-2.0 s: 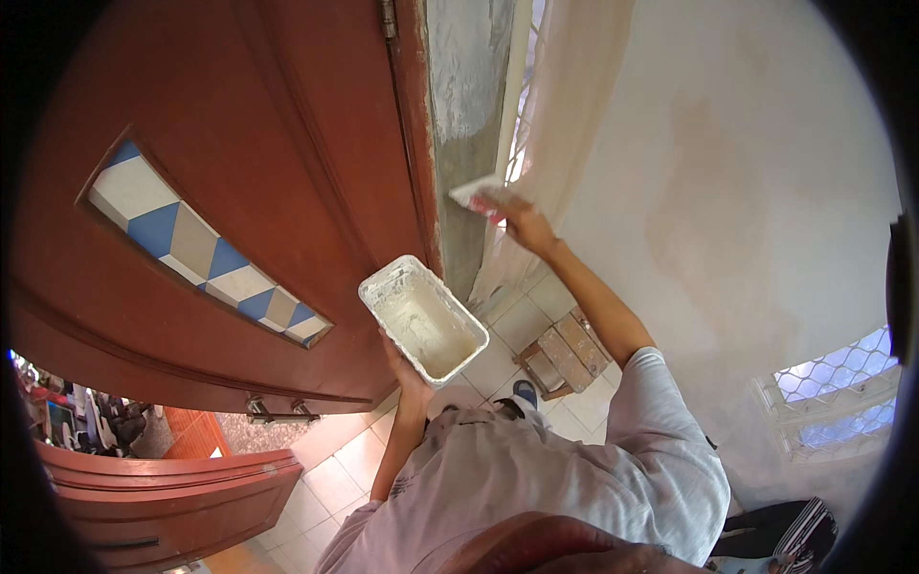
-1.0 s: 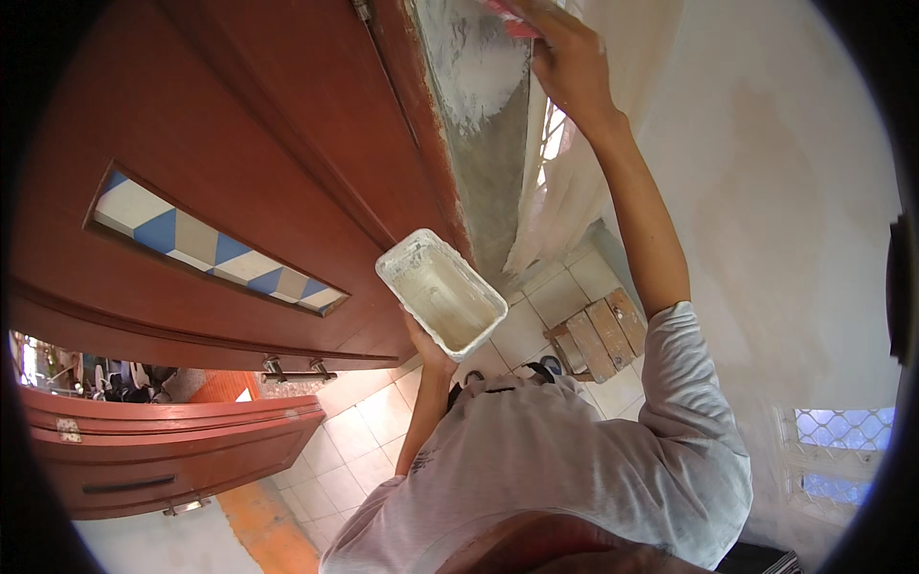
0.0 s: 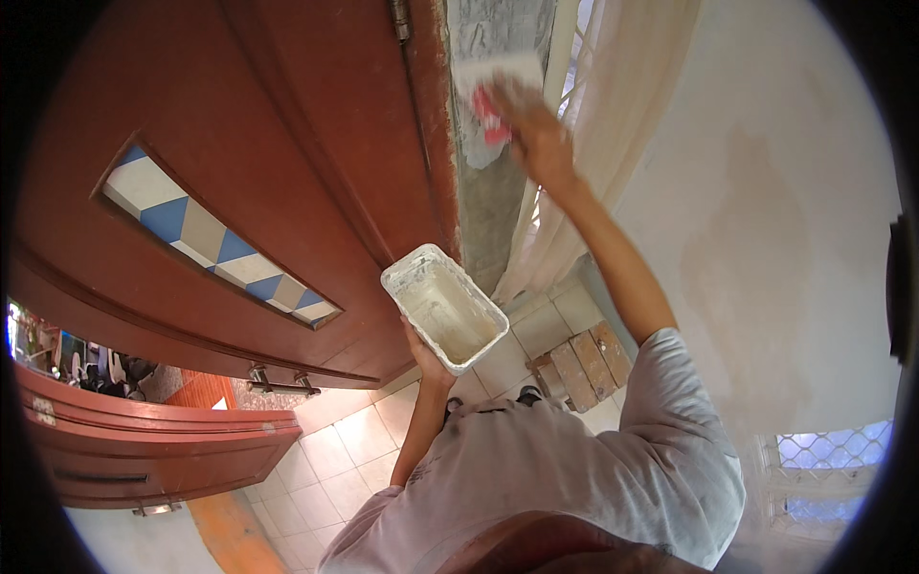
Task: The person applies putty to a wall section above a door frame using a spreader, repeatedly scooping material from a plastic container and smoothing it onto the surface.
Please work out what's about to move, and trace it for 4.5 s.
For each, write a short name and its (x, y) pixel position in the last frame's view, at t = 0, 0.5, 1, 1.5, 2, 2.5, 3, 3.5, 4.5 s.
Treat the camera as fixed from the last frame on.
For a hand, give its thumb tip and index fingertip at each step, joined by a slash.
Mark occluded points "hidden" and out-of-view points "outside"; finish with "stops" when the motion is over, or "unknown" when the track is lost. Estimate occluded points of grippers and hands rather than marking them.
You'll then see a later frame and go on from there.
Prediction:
white rectangular plastic putty container: (444, 309) (433, 309) (434, 313) (432, 312) (420, 315) (418, 318) (416, 317) (412, 321) (425, 327)
red putty spreader: (495, 93) (521, 118) outside (499, 98) (509, 193) (484, 155) (488, 147) (507, 160) (489, 277)
left hand: (404, 319)/(430, 296) (389, 315)/(420, 297) (389, 313)/(420, 295) (385, 311)/(416, 293) (377, 316)/(408, 298) (377, 325)/(406, 309) (377, 321)/(406, 304) (376, 326)/(405, 310) (395, 338)/(416, 319)
right hand: (516, 124)/(487, 87) (550, 167)/(529, 131) outside (523, 134)/(493, 94) (510, 208)/(514, 190) (483, 167)/(488, 151) (488, 160)/(494, 153) (501, 194)/(505, 161) (493, 291)/(495, 270)

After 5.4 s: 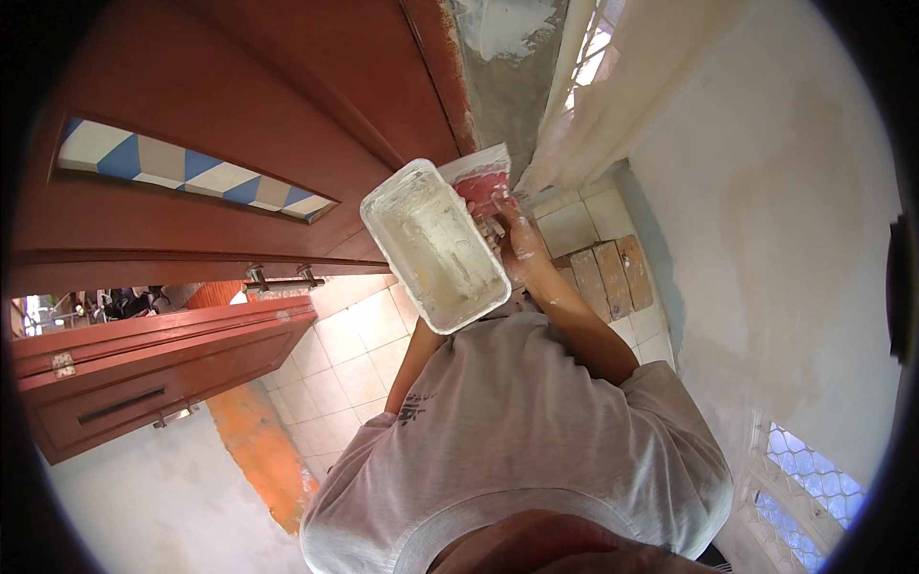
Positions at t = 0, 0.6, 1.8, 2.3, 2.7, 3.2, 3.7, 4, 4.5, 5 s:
red putty spreader: (480, 178) hidden hidden hidden hidden (596, 232) (645, 208) (614, 198) (548, 210) (539, 214)
right hand: (496, 199)/(491, 196) (474, 58)/(489, 45) (617, 169)/(624, 168) (615, 264)/(614, 260) (600, 287)/(606, 281) (614, 264)/(600, 257) (656, 218)/(654, 210) (620, 217)/(621, 200) (570, 189)/(570, 184) (544, 179)/(556, 184)

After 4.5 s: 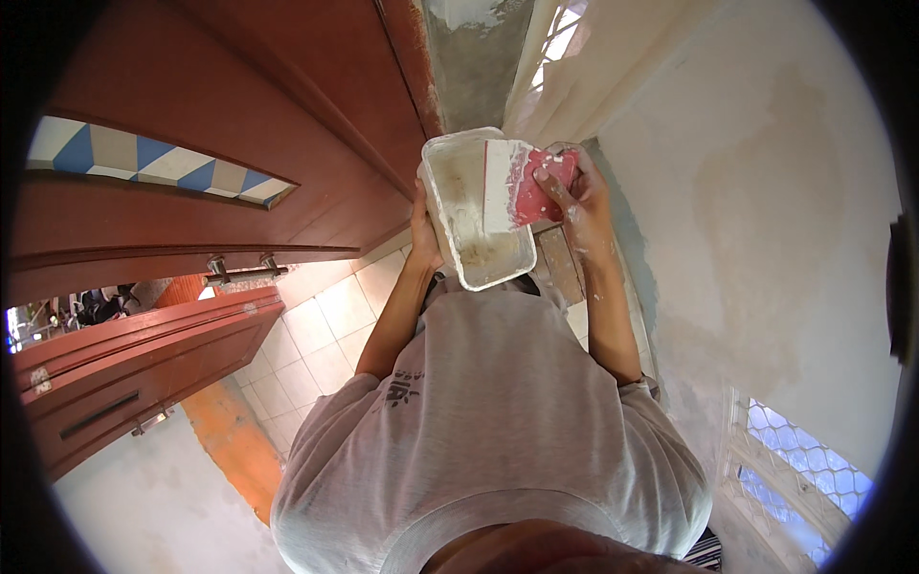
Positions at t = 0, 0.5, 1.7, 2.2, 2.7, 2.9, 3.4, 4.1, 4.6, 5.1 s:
white rectangular plastic putty container: (475, 211) (476, 226) (480, 227) (480, 230) (495, 261) (490, 238) (478, 210) (500, 223) (503, 231) (504, 231)
red putty spreader: (521, 184) (511, 189) (509, 140) (513, 138) (519, 117) (564, 100) (545, 194) (581, 188) (570, 213) (551, 196)
left hand: (414, 180)/(461, 171) (414, 175)/(468, 174) (424, 180)/(472, 178) (425, 186)/(469, 180) (442, 200)/(481, 198) (446, 194)/(495, 197) (442, 187)/(482, 190) (457, 185)/(502, 191) (463, 183)/(510, 189) (453, 180)/(504, 185)
right hand: (545, 161)/(545, 157) (516, 152)/(529, 158) (524, 110)/(540, 127) (525, 110)/(538, 129) (540, 98)/(551, 108) (588, 94)/(585, 95) (575, 213)/(568, 199) (601, 214)/(618, 163) (575, 169)/(581, 174) (563, 157)/(583, 165)

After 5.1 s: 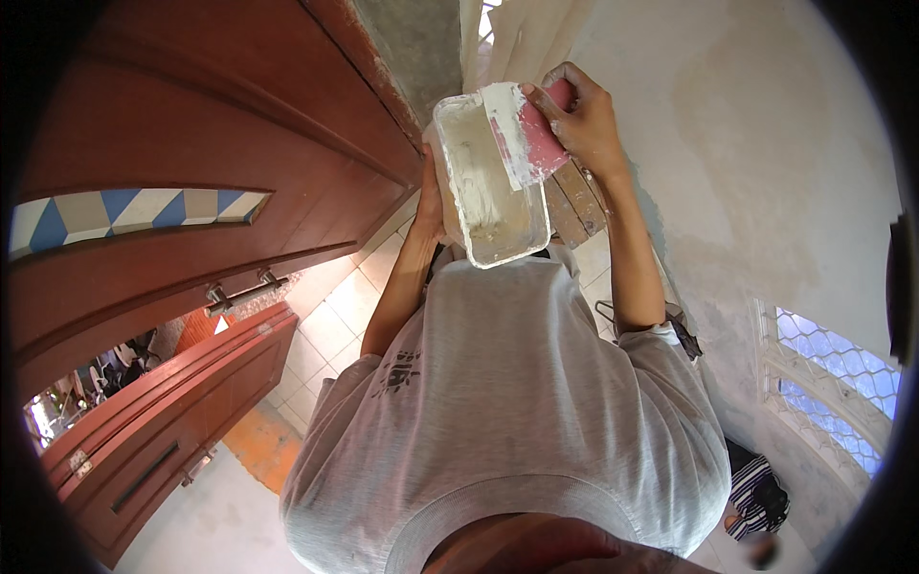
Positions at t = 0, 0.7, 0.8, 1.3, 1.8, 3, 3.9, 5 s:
white rectangular plastic putty container: (487, 182) (482, 187) (485, 196) (472, 189) (463, 164) (488, 185) (491, 185) (499, 192)
red putty spreader: (524, 133) (505, 107) (505, 93) (533, 45) (517, 110) (552, 125) (523, 119) (510, 79)
left hand: (421, 144)/(476, 138) (417, 150)/(466, 140) (420, 153)/(471, 144) (406, 162)/(457, 150) (401, 149)/(452, 139) (434, 146)/(479, 145) (438, 138)/(480, 143) (438, 148)/(481, 153)
right hand: (525, 91)/(549, 96) (514, 70)/(537, 78) (515, 58)/(536, 68) (563, 43)/(564, 50) (544, 128)/(534, 104) (567, 104)/(571, 69) (510, 94)/(517, 89) (510, 52)/(533, 51)

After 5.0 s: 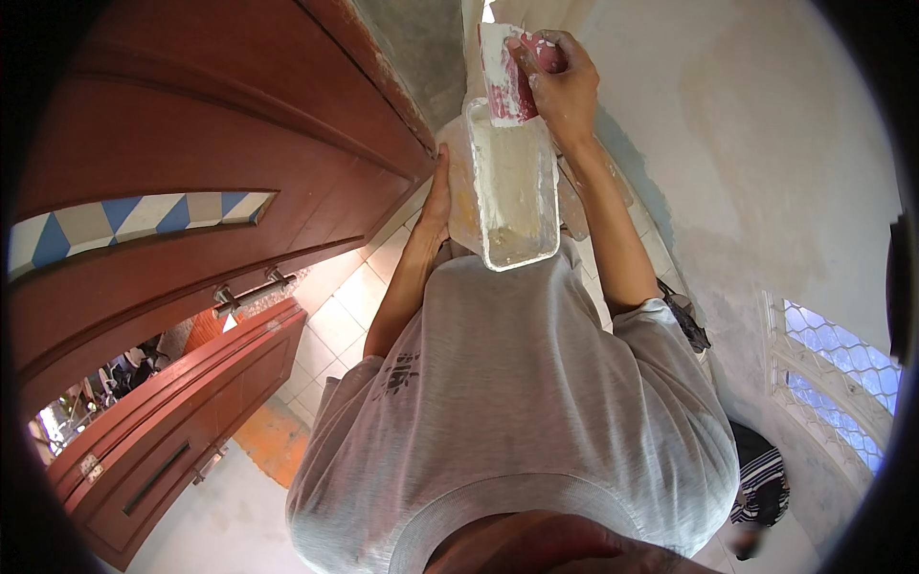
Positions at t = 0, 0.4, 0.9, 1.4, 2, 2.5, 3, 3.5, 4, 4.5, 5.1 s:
white rectangular plastic putty container: (504, 187) (502, 193) (475, 160) (499, 167) (512, 162) (529, 152) (532, 154) (516, 158) (438, 160) (404, 173) (403, 171)
red putty spreader: (513, 73) (514, 65) (545, 75) (535, 109) (539, 107) (548, 96) (549, 91) (540, 79) (512, 94) (441, 2) (442, 14)
left hand: (441, 144)/(486, 147) (437, 153)/(477, 153) (410, 155)/(453, 141) (440, 151)/(482, 142) (451, 141)/(493, 133) (471, 127)/(511, 126) (477, 127)/(505, 128) (458, 136)/(492, 132) (391, 169)/(426, 147) (347, 181)/(384, 161) (350, 172)/(389, 157)
right hand: (512, 45)/(535, 44) (518, 42)/(546, 44) (579, 77)/(583, 64) (551, 118)/(559, 110) (562, 114)/(564, 103) (565, 107)/(569, 97) (567, 99)/(566, 84) (558, 87)/(555, 67) (535, 83)/(518, 72) outside outside

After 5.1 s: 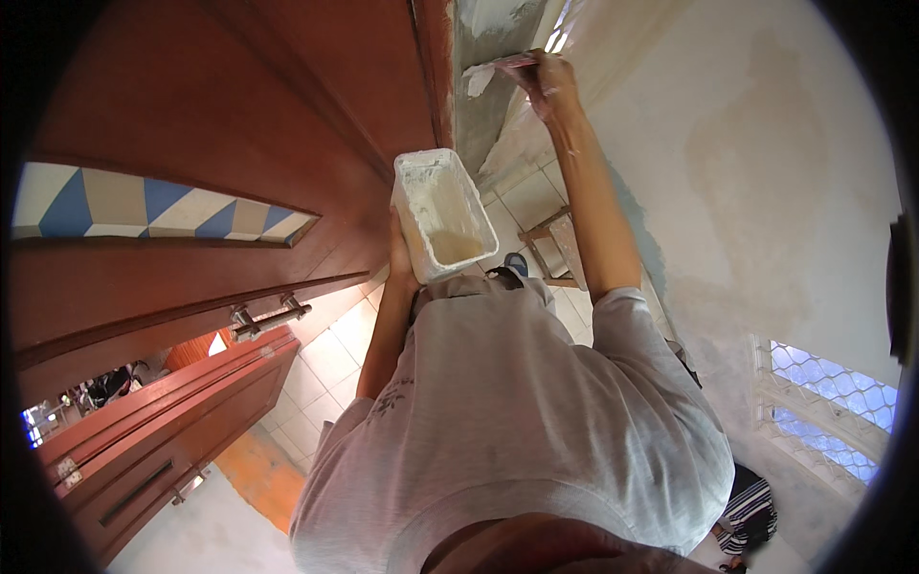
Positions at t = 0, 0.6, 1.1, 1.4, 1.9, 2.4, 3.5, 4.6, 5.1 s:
red putty spreader: (503, 66) (499, 63) (490, 72) (547, 39) (492, 88) (527, 45) (467, 55) outside outside
right hand: (532, 49)/(516, 49) (517, 53)/(502, 61) (510, 50)/(498, 58) (575, 38)/(561, 38) (500, 84)/(489, 82) (521, 48)/(536, 22) (477, 62)/(483, 20) outside outside

